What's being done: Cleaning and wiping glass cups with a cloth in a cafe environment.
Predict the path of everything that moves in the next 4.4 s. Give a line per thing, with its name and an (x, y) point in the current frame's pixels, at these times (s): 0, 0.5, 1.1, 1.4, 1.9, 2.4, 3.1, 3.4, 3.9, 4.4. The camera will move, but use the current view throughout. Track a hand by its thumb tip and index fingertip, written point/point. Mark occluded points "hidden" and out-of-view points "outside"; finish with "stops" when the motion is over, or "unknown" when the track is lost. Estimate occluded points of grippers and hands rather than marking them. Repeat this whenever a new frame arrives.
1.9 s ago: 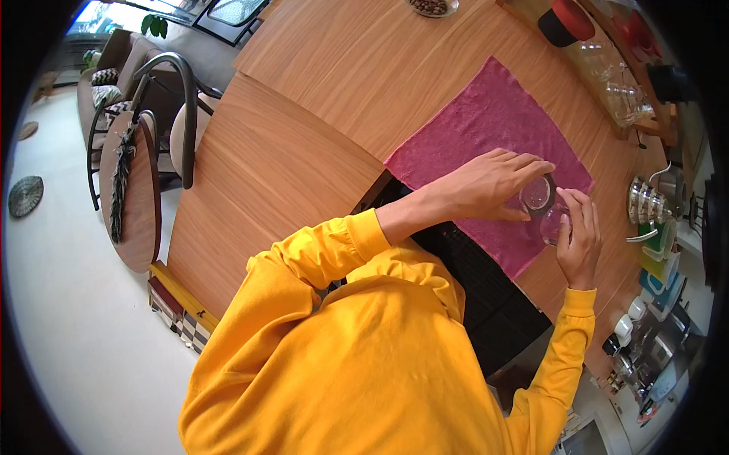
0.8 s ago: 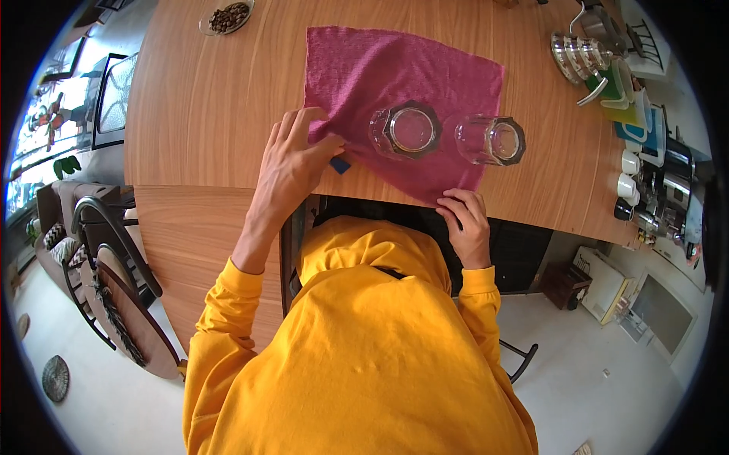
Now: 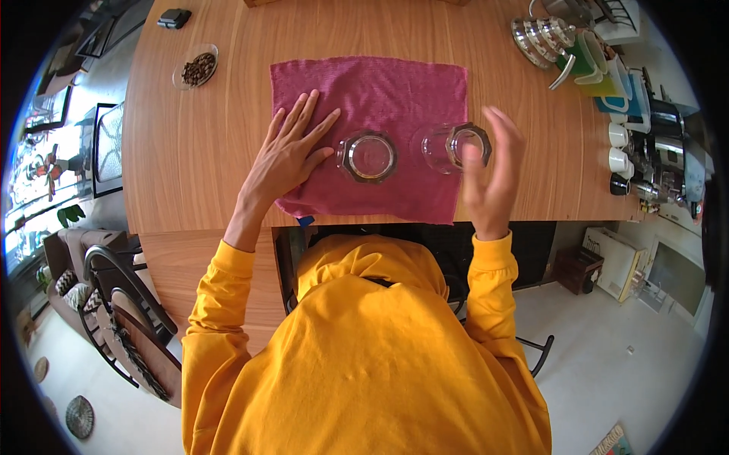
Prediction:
clear faceted glass tumbler: (367, 156) (367, 156) (367, 156) (377, 165) (385, 161) (383, 155) (380, 149) (377, 149) (374, 145) (351, 153)
left hand: (327, 147)/(336, 109) (313, 219)/(316, 201) (367, 193)/(357, 142) (403, 173)/(407, 134) (407, 169)/(409, 136) (410, 166)/(408, 132) (394, 176)/(372, 117) (390, 170)/(361, 114) (392, 164)/(355, 114) (335, 146)/(326, 108)
right hand: (477, 139)/(490, 118) (457, 143)/(484, 112) (476, 211)/(484, 192) (440, 151)/(470, 123) (439, 151)/(483, 127) (443, 169)/(482, 129) (517, 174)/(549, 162) (514, 170)/(534, 156) (522, 187)/(520, 172) (479, 206)/(478, 189)

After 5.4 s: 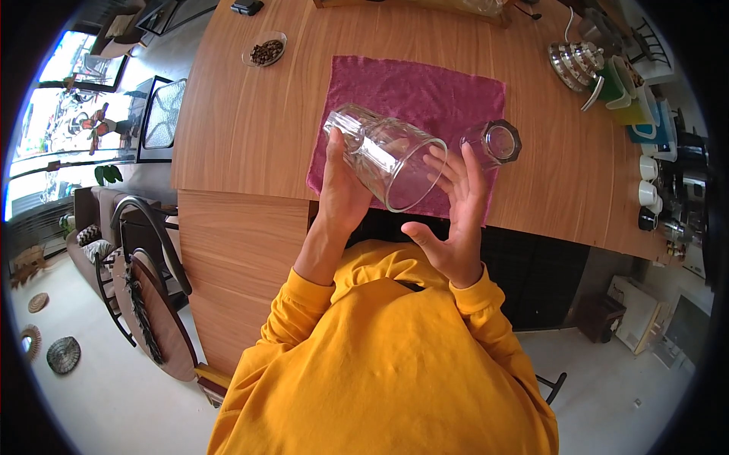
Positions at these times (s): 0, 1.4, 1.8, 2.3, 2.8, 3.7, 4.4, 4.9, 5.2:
pink cleaning cloth: (410, 131) (415, 131) (423, 137) (427, 139) (418, 140) hidden (415, 149) stops
clear faceted glass tumbler: (385, 156) (412, 139) (398, 125) (401, 124) (397, 126) (379, 126) (391, 122) (386, 124) (393, 125)
left hand: (326, 129)/(370, 116) (348, 141)/(335, 117) (362, 125)/(367, 118) (355, 125)/(374, 112) (347, 142)/(357, 113) unknown
right hand: (397, 234)/(464, 144) (394, 159)/(432, 115) (381, 146)/(412, 100) (386, 149)/(413, 100) (389, 145)/(416, 87) (388, 147)/(376, 102) (382, 141)/(406, 95) (386, 142)/(386, 93) (387, 141)/(405, 93)

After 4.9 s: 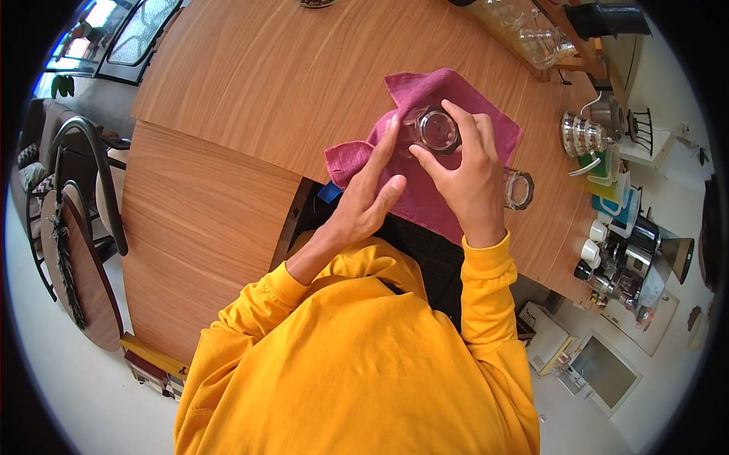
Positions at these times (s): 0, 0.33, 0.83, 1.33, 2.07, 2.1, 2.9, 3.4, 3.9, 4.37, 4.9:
pink cleaning cloth: (426, 154) (425, 157) (424, 161) (427, 163) (426, 167) (426, 167) (436, 161) (439, 159) (439, 158) (442, 153) (445, 153)
clear faceted glass tumbler: (431, 132) (433, 135) (430, 138) (436, 136) (432, 134) (433, 134) (433, 134) (436, 138) (456, 153) (457, 164) (460, 163)
right hand: (420, 148)/(447, 104) (419, 147)/(460, 111) (426, 150)/(462, 112) (425, 153)/(458, 114) (425, 146)/(462, 120) (425, 146)/(461, 118) (418, 147)/(456, 116) (416, 150)/(460, 109) (439, 165)/(474, 124) (444, 178)/(482, 135) (446, 179)/(479, 135)

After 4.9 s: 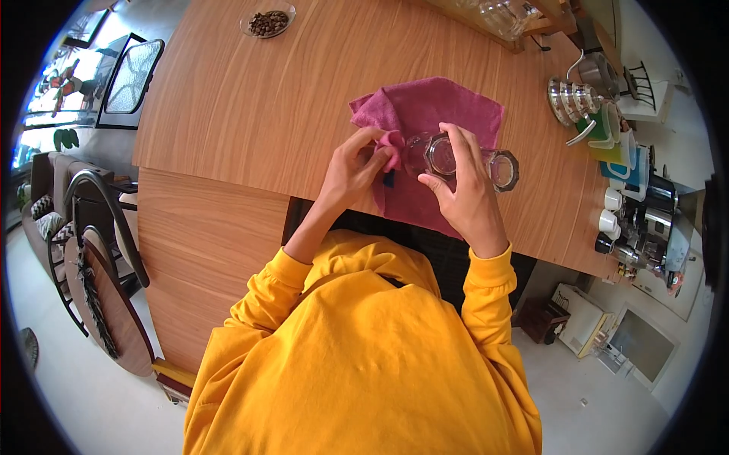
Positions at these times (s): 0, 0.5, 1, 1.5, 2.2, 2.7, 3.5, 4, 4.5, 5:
pink cleaning cloth: (424, 148) (426, 151) (448, 155) (442, 154) (446, 157) (445, 156) (454, 158) (455, 166) (462, 171) (450, 171)
clear faceted glass tumbler: (435, 155) (442, 150) (445, 152) (443, 150) (448, 153) (445, 156) (455, 165) (458, 149) (455, 153) (432, 157)
left hand: (386, 153)/(389, 140) (406, 161)/(393, 122) (445, 187)/(427, 104) (446, 180)/(420, 107) (451, 182)/(441, 127) (443, 184)/(437, 123) (434, 187)/(461, 163) (438, 178)/(463, 165) (446, 165)/(459, 144) (415, 175)/(405, 136)
right hand: (425, 174)/(448, 122) (431, 168)/(456, 117) (445, 173)/(460, 115) (439, 174)/(465, 128) (443, 175)/(455, 131) (443, 179)/(460, 131) (437, 172)/(456, 111) (462, 160)/(447, 125) (461, 148)/(453, 133) (443, 173)/(444, 130)

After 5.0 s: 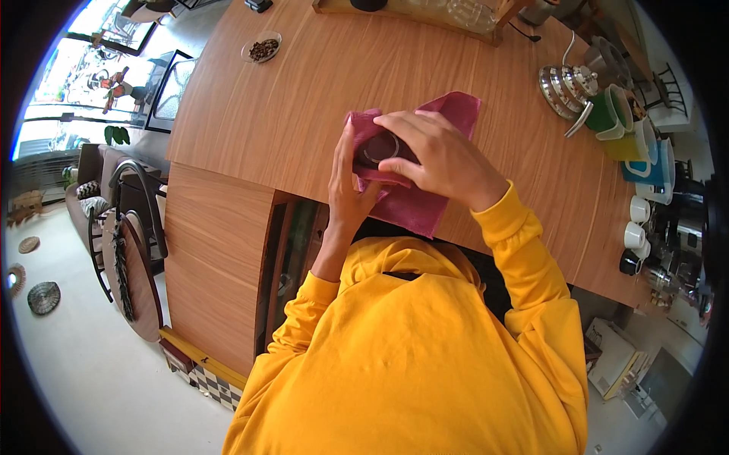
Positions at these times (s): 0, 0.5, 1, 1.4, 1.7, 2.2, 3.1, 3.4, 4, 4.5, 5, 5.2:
pink cleaning cloth: (410, 165) (413, 172) (367, 153) (374, 154) (377, 147) stops
clear faceted glass tumbler: (383, 150) (389, 151) (399, 145) (391, 150) (379, 140) (386, 182) (388, 173) (389, 190) (377, 195) (377, 192) stops
left hand: (381, 173)/(355, 132) (385, 180)/(362, 133) (287, 158)/(296, 125) (324, 157)/(326, 152) (289, 197)/(278, 110) (315, 228)/(256, 122) (304, 168)/(305, 151) (317, 181)/(319, 168) (356, 187)/(342, 183) (342, 173)/(343, 172) (341, 172)/(340, 173) (335, 177)/(337, 175)
right hand: (386, 162)/(381, 121) (386, 162)/(391, 121) (392, 160)/(388, 120) (377, 164)/(385, 120) (390, 132)/(382, 126) (397, 158)/(348, 158) (377, 201)/(418, 175) (376, 214)/(415, 193) (378, 224)/(390, 199) (365, 215)/(391, 167) (367, 211)/(380, 163) (365, 216)/(374, 167)

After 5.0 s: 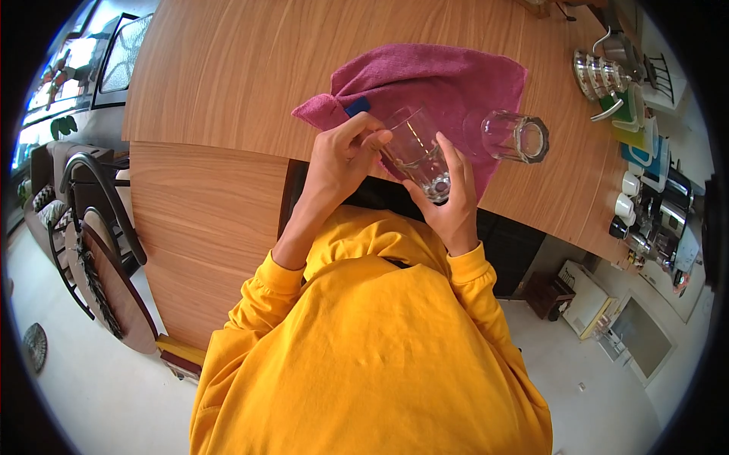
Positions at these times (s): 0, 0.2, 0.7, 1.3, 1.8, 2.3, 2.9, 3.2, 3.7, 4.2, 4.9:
pink cleaning cloth: (427, 109) (427, 109) (427, 109) (427, 109) (427, 109) (427, 109) (427, 109) (427, 109) (427, 109) (446, 114) (484, 88)
clear faceted glass tumbler: (418, 155) (412, 154) (414, 156) (426, 146) (350, 160) (149, 181) (131, 175) (134, 165) stops
clear faceted glass tumbler: (515, 136) (515, 136) (515, 136) (515, 136) (515, 136) (515, 136) (515, 136) (515, 136) (511, 137) (455, 78) (454, 153)
left hand: (383, 135)/(379, 135) (371, 139)/(372, 136) (387, 136)/(379, 134) (378, 137)/(378, 118) (352, 196)/(354, 159) (171, 165)/(142, 173) (141, 163)/(124, 165) (128, 171)/(88, 209) (482, 167)/(503, 108) (463, 119)/(439, 59) (441, 120)/(437, 113)
right hand: (411, 180)/(440, 131) (407, 185)/(430, 133) (408, 184)/(411, 144) (421, 168)/(412, 142) (337, 199)/(336, 128) (300, 181)/(275, 151) (377, 156)/(375, 149) (464, 175)/(466, 167) (497, 155)/(541, 128) (483, 138)/(492, 129) (514, 149)/(476, 116)

